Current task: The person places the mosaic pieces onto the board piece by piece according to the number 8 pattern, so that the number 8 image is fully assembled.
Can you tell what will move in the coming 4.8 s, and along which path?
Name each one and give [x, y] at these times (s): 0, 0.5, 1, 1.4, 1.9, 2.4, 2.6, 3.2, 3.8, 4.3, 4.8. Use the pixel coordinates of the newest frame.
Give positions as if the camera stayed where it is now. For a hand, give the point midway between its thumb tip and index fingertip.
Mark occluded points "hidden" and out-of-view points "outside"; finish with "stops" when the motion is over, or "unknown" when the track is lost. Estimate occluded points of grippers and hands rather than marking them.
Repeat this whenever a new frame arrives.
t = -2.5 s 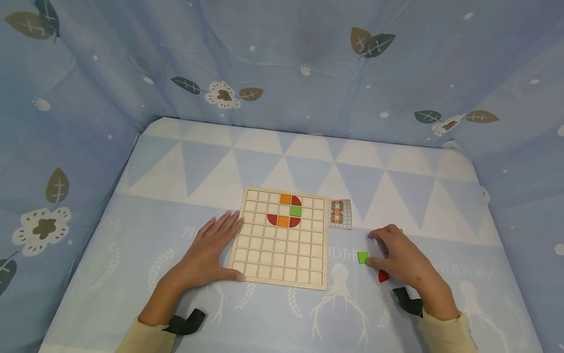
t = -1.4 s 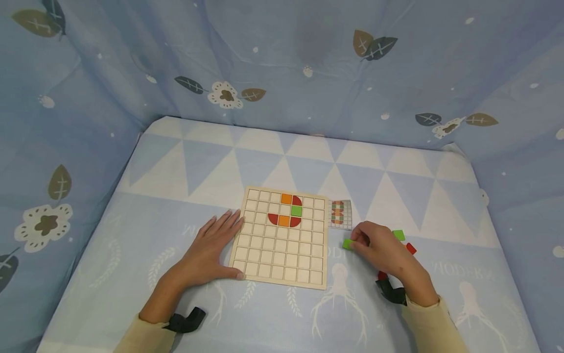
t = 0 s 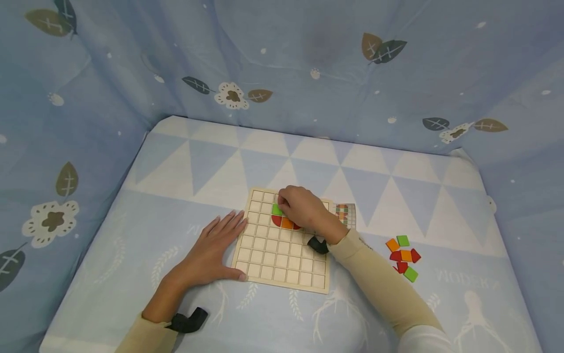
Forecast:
red quarter-circle mosaic piece: [396, 256] [396, 256] [396, 256] [396, 256] [398, 258] [399, 256] [399, 256] [383, 248] [305, 203] [280, 198] [280, 199]
right hand: [278, 207] [283, 214] [347, 221] [390, 237] [396, 260] [394, 258] [396, 259] [382, 248] [306, 198] [277, 194] [276, 199]

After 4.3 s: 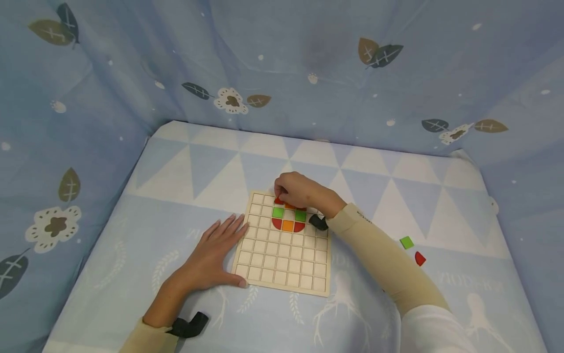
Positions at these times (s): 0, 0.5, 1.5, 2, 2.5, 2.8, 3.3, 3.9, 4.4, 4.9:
right hand: [276, 197] [275, 202] [332, 217] [383, 235] [397, 251] [397, 261] [391, 256] [400, 269] [403, 278] [394, 262]

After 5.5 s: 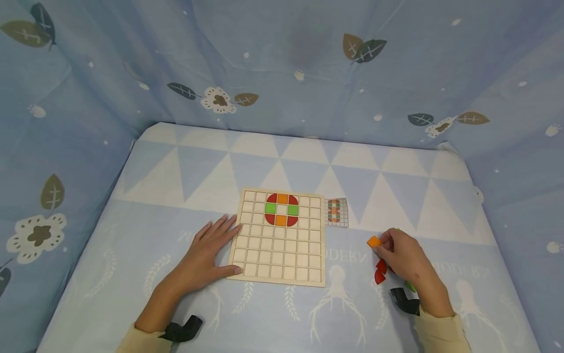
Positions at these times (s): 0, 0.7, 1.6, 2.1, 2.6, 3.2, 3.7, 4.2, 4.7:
orange square mosaic piece: [374, 242] [293, 227] [280, 232] stops
red quarter-circle mosaic piece: [382, 267] [382, 267] [382, 267] [382, 267] [382, 266] [382, 264] [383, 263] [378, 265] [359, 256]
right hand: [377, 248] [295, 226] [280, 229] [279, 232] [334, 240] [381, 261] [380, 267] [378, 268] [361, 256]

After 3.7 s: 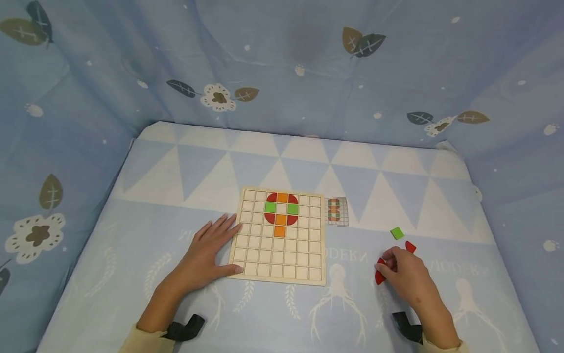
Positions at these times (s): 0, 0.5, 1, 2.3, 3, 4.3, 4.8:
red quarter-circle mosaic piece: [382, 263] [378, 265] [358, 255] [298, 234] [290, 233] stops
right hand: [379, 266] [378, 268] [360, 256] [298, 233] [290, 232] [347, 245] [397, 259]

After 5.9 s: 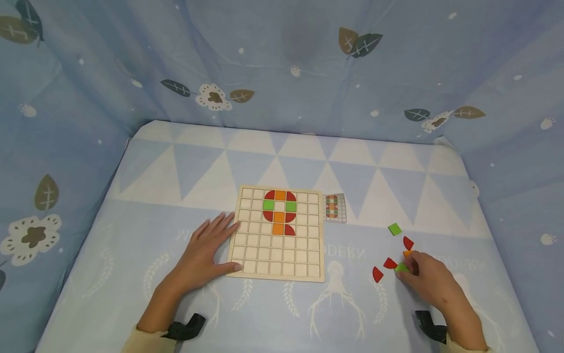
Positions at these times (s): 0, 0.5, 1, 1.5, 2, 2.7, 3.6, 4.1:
green square mosaic piece: [401, 269] [397, 267] [345, 242] [296, 239] [288, 242] stops
right hand: [400, 274] [398, 268] [348, 243] [297, 236] [287, 239] [289, 242] [345, 248] [373, 278]

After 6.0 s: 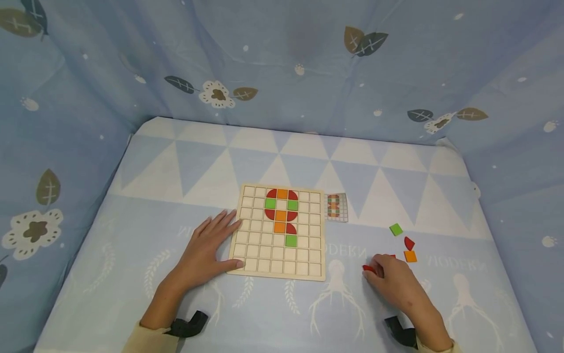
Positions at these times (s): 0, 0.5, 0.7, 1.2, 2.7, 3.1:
red quarter-circle mosaic piece: [368, 269] [353, 259] [336, 259] [302, 256] [289, 253] [290, 253]
right hand: [367, 277] [352, 261] [338, 262] [305, 259] [289, 265] [292, 260]

